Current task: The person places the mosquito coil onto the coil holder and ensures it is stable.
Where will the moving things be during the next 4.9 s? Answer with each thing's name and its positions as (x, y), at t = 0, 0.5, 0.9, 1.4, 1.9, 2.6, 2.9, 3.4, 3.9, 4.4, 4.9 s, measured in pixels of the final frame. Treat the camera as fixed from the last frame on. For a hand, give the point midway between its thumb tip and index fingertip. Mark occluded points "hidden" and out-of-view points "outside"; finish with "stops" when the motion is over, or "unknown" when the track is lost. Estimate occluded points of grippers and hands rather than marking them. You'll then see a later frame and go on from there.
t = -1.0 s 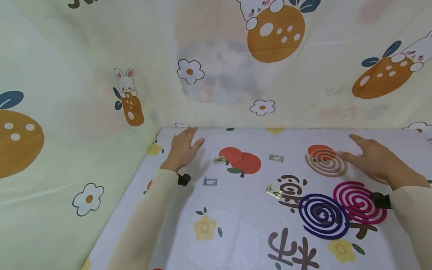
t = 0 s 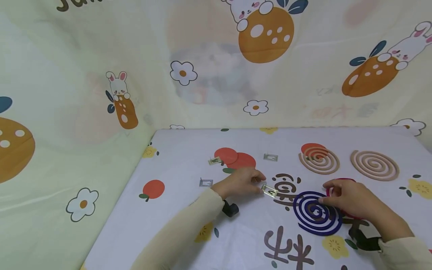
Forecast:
dark blue mosquito coil: (317, 213) (317, 214) (315, 215) (305, 217) (302, 216) (295, 215) (294, 214) (291, 213) (290, 210) (289, 212) (288, 213)
small gold metal coil holder: (269, 191) (269, 192) (270, 195) (268, 201) (268, 204) (269, 209) (272, 211) (273, 213) (274, 213) stops
left hand: (269, 185) (271, 189) (271, 193) (269, 196) (270, 200) (270, 204) (271, 206) (272, 207) stops
right hand: (324, 192) (325, 199) (322, 199) (311, 197) (304, 196) (300, 196) (299, 194) (297, 194) (297, 192) (294, 193) (293, 194)

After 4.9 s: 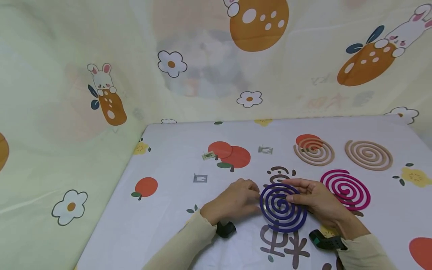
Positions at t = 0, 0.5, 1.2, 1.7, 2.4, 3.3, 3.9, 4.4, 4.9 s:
left hand: (267, 203) (270, 213) unknown

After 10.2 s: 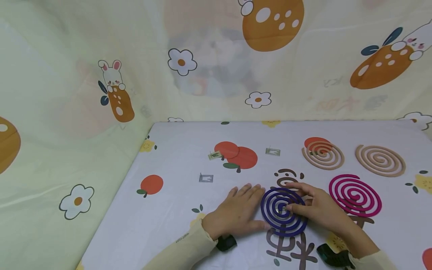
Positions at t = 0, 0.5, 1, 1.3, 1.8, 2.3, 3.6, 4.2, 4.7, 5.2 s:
dark blue mosquito coil: (284, 211) (284, 212) (283, 212) (283, 211) (280, 203) (277, 189) (274, 180) (277, 178) (279, 184) (284, 187)
small gold metal coil holder: hidden (282, 211) (282, 211) (282, 211) (281, 203) (280, 195) (286, 195) (286, 195) hidden hidden
left hand: (274, 204) (276, 204) (275, 205) (275, 204) (272, 196) (269, 185) (269, 202) (286, 206) (284, 207) unknown
right hand: (289, 193) (293, 207) (293, 212) (292, 213) (289, 205) (285, 190) (289, 183) (295, 182) (297, 175) (299, 176)

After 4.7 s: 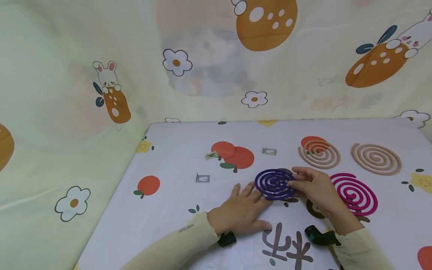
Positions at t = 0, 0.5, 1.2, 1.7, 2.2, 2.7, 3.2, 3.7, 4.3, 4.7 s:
dark blue mosquito coil: (275, 184) (280, 187) (280, 193) stops
right hand: (293, 174) (295, 175) (290, 178) (288, 178) (288, 178) (289, 179) (289, 179) (293, 187) (289, 195) (288, 197)

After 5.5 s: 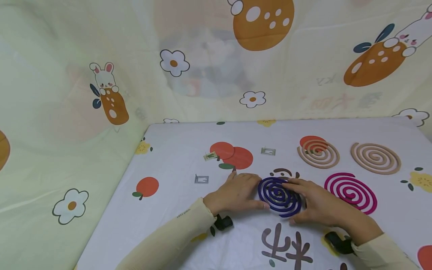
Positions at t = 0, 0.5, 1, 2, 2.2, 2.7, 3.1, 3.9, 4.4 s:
dark blue mosquito coil: (280, 197) (280, 197) (280, 197) (278, 194) (277, 189) (274, 179) (273, 174) stops
left hand: (271, 190) (271, 191) (266, 194) (279, 209) unknown
right hand: (287, 201) (285, 202) (283, 201) (282, 196) (280, 192) (278, 183) (278, 178) (278, 174) (278, 173)

